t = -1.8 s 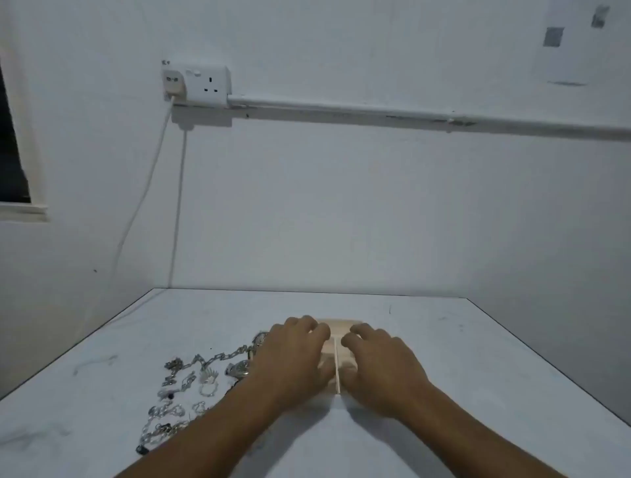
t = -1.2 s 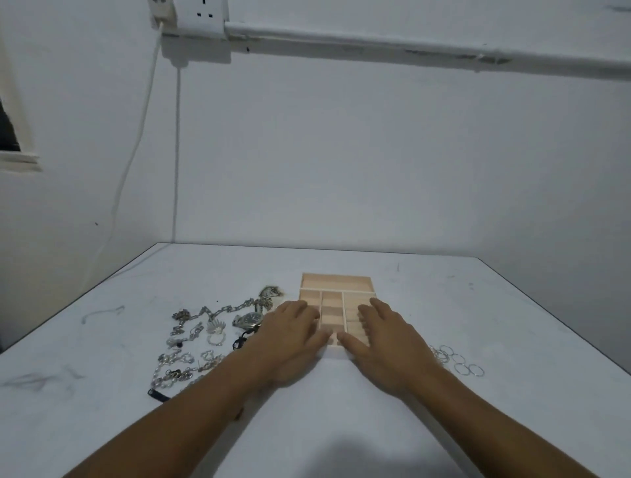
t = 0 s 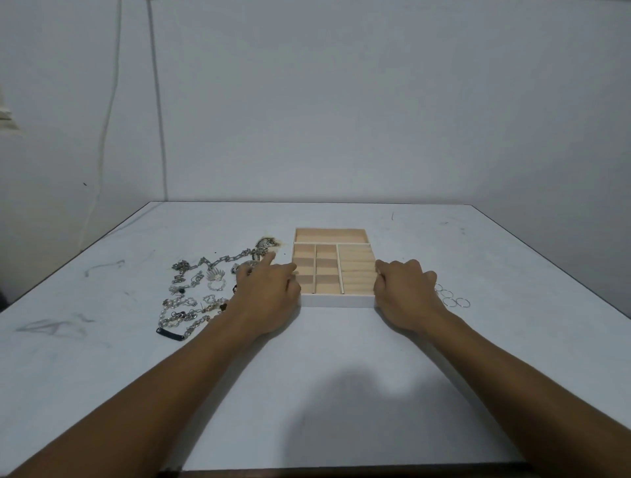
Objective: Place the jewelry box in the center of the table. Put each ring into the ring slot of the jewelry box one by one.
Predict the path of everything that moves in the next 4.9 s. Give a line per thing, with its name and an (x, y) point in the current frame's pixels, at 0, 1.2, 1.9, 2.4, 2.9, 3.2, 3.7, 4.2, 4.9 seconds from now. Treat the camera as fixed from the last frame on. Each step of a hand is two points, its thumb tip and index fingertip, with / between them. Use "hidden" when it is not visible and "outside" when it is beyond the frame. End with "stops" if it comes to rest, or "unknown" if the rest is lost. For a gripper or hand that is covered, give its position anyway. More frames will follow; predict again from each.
white jewelry box with beige lining: (333, 266) (339, 318) stops
thin metal ring: hidden (491, 347) (491, 347) (491, 347) (491, 345) (492, 344) (492, 343) (491, 343) (477, 319)
thin metal ring: hidden (440, 316) (440, 316) (438, 318) (437, 320) (436, 321) (435, 319) (439, 318) (432, 300)
left hand: (288, 272)/(290, 282) (281, 344)/(295, 313) (412, 325)/(409, 302) (442, 309)/(449, 303) (438, 310)/(443, 309) (431, 307)/(440, 311) (438, 322)/(436, 310) (441, 321)/(436, 313) (427, 295)/(429, 294)
right hand: (384, 277)/(383, 281) (400, 332)/(388, 321) (470, 333)/(461, 330) (496, 342)/(491, 336) (490, 341)/(493, 347) (488, 339)/(495, 346) (489, 339)/(499, 345) (488, 336)/(496, 343) (484, 314)/(479, 319)

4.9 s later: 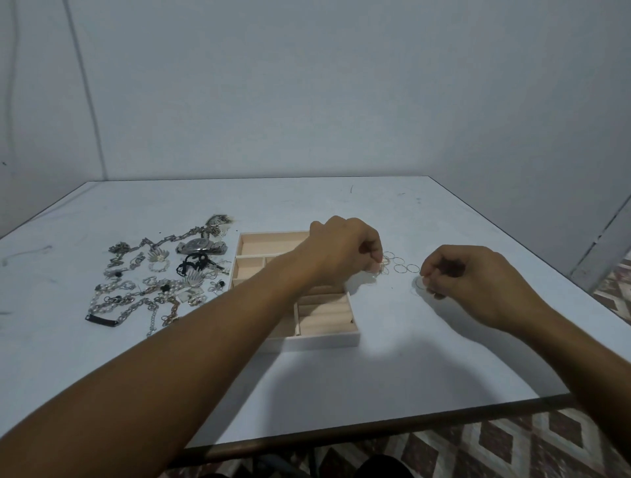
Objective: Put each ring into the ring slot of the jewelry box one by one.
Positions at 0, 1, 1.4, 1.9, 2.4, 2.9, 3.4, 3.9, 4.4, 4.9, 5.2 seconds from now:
thin metal ring: (421, 281) (326, 254) (328, 255) (323, 257) (317, 259) stops
thin metal ring: (380, 266) (300, 258) (306, 261) stops
left hand: (375, 262)/(377, 261) (300, 252)/(300, 250) (303, 255)/(306, 255) (293, 252)/(307, 256) (286, 248)/(300, 239) (281, 247)/(292, 237) (281, 247)/(295, 241) (289, 248)/(301, 241) (338, 251)/(344, 242) (365, 261)/(371, 255) (366, 264)/(368, 255)
right hand: (428, 276)/(423, 281) (338, 246)/(325, 249) (339, 245)/(327, 248) (331, 250)/(323, 252) (327, 253)/(317, 258) (322, 255)/(311, 259) (328, 262)/(324, 265) (326, 254)/(316, 254) (395, 252)/(386, 246) (424, 267)/(418, 261) (412, 263)/(411, 264)

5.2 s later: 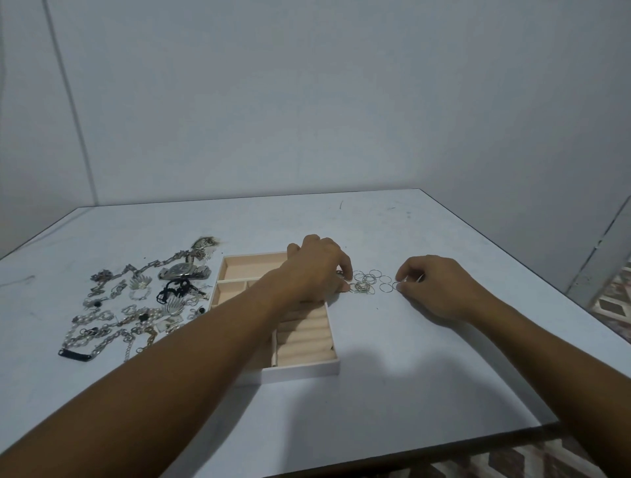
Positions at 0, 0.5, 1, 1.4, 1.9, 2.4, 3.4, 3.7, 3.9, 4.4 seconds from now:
thin metal ring: (397, 286) (397, 286) (397, 287) (397, 287) (396, 284) (397, 281) (350, 275) (321, 275) (315, 277) (306, 281)
thin metal ring: hidden hidden hidden hidden (359, 284) (356, 278) (309, 269) (274, 271) (271, 273) (268, 279)
left hand: (351, 285)/(353, 275) (358, 284)/(355, 278) (351, 283)/(359, 280) (364, 286)/(363, 281) (349, 275)/(350, 278) (347, 271)/(352, 274) (302, 259)/(308, 259) (269, 264)/(272, 266) (264, 264)/(270, 266) (268, 273)/(268, 274)
right hand: (398, 282)/(398, 283) (397, 282)/(401, 285) (397, 282)/(401, 285) (396, 282)/(401, 283) (398, 285)/(399, 286) (405, 281)/(399, 282) (366, 272)/(356, 276) (338, 271)/(327, 273) (330, 271)/(318, 274) (312, 273)/(305, 278)

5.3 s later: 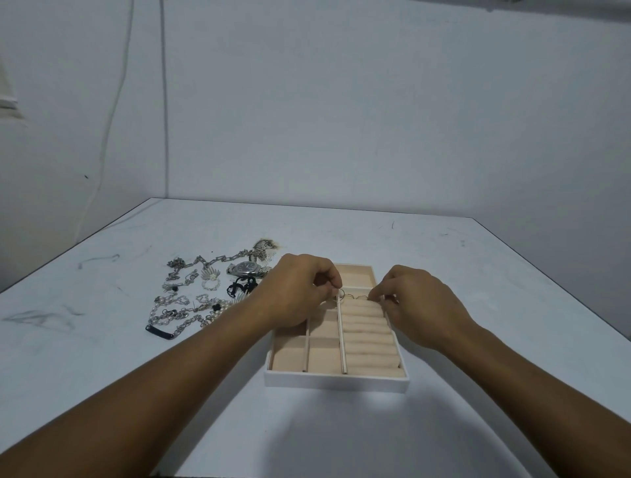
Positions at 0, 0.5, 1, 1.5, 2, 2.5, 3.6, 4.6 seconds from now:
thin metal ring: (339, 294) (346, 298) (350, 303) (348, 305) hidden hidden hidden hidden
thin metal ring: (396, 305) (396, 305) (396, 305) (396, 305) (396, 305) hidden hidden (405, 290)
left hand: (334, 288)/(341, 290) (345, 292)/(348, 293) (348, 293)/(355, 294) (338, 294)/(355, 300) (364, 285)/(371, 286) (395, 304)/(406, 298) (392, 300)/(388, 285) (405, 292)/(403, 290)
right hand: (383, 292)/(365, 294) (397, 294)/(384, 294) (401, 301)/(385, 299) (400, 303)/(385, 303) (420, 300)/(407, 297) (480, 305)/(463, 303) (457, 310)/(455, 311) (475, 302)/(465, 305)

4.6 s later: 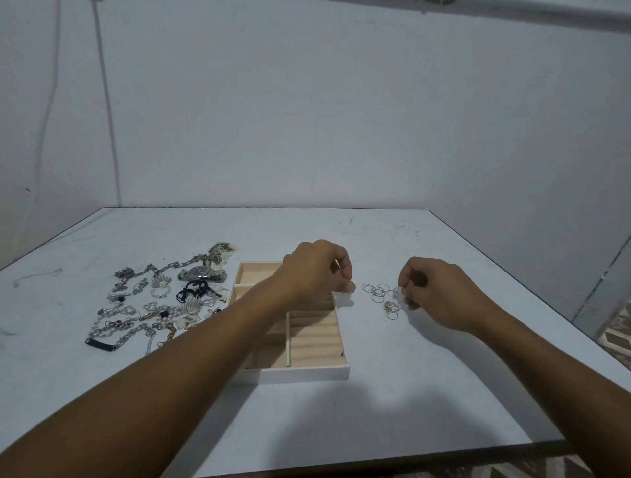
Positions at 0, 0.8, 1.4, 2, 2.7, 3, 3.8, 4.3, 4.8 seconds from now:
thin metal ring: (349, 282) (299, 287) (307, 295) (310, 298) (309, 298) (307, 300) (307, 300) (307, 300) hidden
thin metal ring: (402, 294) (337, 293) (327, 301) (330, 298) (329, 294) (325, 295) stops
left hand: (350, 284)/(346, 281) (297, 280)/(301, 280) (306, 289)/(310, 291) (313, 291)/(318, 292) (304, 294)/(318, 289) (291, 291)/(301, 285) (281, 293)/(291, 292) (289, 290)/(298, 290) (314, 282)/(319, 282)
right hand: (415, 288)/(405, 291) (349, 286)/(342, 292) (335, 294)/(329, 297) (339, 289)/(332, 293) (337, 286)/(332, 290) (333, 287)/(327, 290) (332, 294)/(320, 300) (336, 298)/(315, 300) (381, 279)/(364, 278)

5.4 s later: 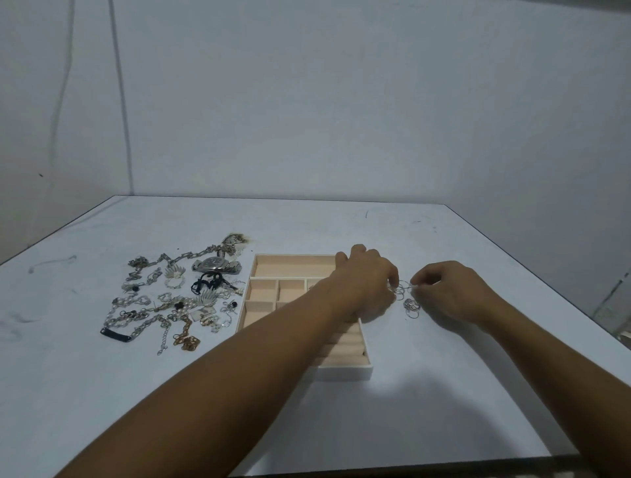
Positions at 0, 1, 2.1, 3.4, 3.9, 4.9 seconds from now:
thin metal ring: hidden (399, 292) (336, 271) (316, 300) stops
thin metal ring: hidden (412, 291) (374, 286) (350, 289) (346, 294) (328, 303)
left hand: (395, 289)/(398, 284) (397, 288)/(396, 285) (328, 270)/(337, 266) (319, 294)/(321, 294) (309, 294)/(322, 298) (288, 291)/(308, 285)
right hand: (416, 287)/(412, 288) (413, 289)/(418, 289) (387, 284)/(377, 285) (357, 280)/(348, 285) (351, 284)/(344, 291) (335, 296)/(326, 302)

